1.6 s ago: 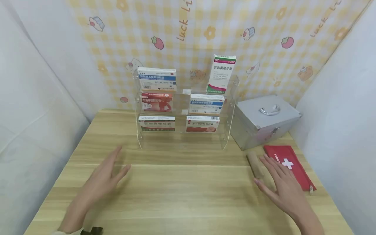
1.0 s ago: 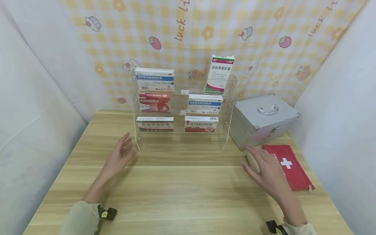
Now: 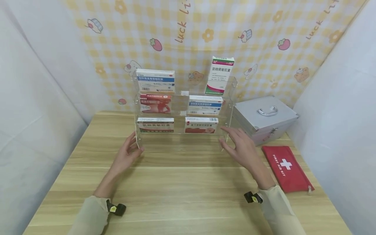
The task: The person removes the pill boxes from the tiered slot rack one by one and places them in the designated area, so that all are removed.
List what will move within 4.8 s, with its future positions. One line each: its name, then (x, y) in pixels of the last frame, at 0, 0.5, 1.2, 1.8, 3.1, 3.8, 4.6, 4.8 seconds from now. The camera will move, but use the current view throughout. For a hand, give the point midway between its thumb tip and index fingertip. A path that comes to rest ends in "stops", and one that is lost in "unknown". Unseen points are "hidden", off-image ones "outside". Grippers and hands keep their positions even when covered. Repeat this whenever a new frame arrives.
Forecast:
red and white pill box: (201, 125) (201, 125) (201, 125) (201, 125) (200, 125) (201, 123) (203, 118) (203, 115)
right hand: (219, 134) (217, 129) (214, 124) (213, 122) (212, 122) (213, 119) (216, 113) (218, 112)

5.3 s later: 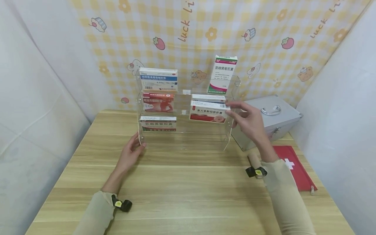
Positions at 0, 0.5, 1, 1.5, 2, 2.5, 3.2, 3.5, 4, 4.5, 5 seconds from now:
red and white pill box: (209, 112) (213, 122) (210, 136) (209, 150) (209, 159) (209, 162) stops
right hand: (226, 109) (232, 116) (228, 129) (224, 141) (222, 150) (221, 154) (221, 154) (221, 155) (221, 156) (221, 156) (221, 147)

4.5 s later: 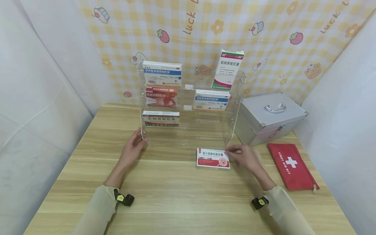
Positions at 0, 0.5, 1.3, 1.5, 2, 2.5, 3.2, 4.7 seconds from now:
white, green and pink pill box: (161, 119) (161, 119) (161, 119) (161, 119) (161, 119) (161, 119) (161, 119) (163, 110)
right hand: (224, 153) (224, 144) (195, 116) (187, 114) (180, 112) (174, 114) (173, 116) (175, 107)

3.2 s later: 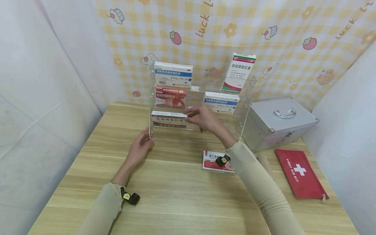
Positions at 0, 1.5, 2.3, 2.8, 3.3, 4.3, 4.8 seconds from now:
white, green and pink pill box: (169, 119) (171, 111) (174, 114) (175, 128) (175, 138) (175, 151) (175, 153)
right hand: (182, 117) (184, 108) (192, 106) (193, 119) (192, 130) (189, 143) (188, 145)

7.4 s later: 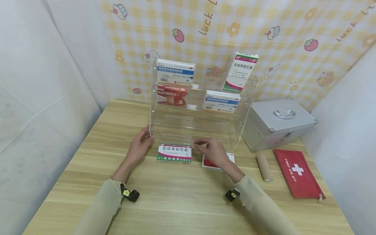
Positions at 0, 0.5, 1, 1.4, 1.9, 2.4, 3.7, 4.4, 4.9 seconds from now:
right hand: (192, 146) (207, 135) (222, 122) (231, 109) (237, 101) (239, 98) (236, 98) stops

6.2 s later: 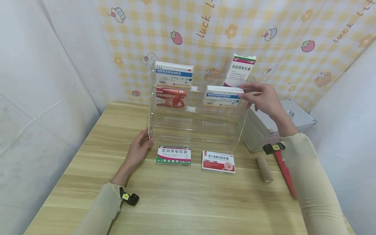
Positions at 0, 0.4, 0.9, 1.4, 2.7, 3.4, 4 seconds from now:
blue and white pill box: (223, 96) (226, 90) (227, 91) (228, 97) (227, 129) (222, 154) (219, 172)
right hand: (238, 91) (245, 85) (247, 84) (247, 89) (244, 123) (237, 147) (233, 163)

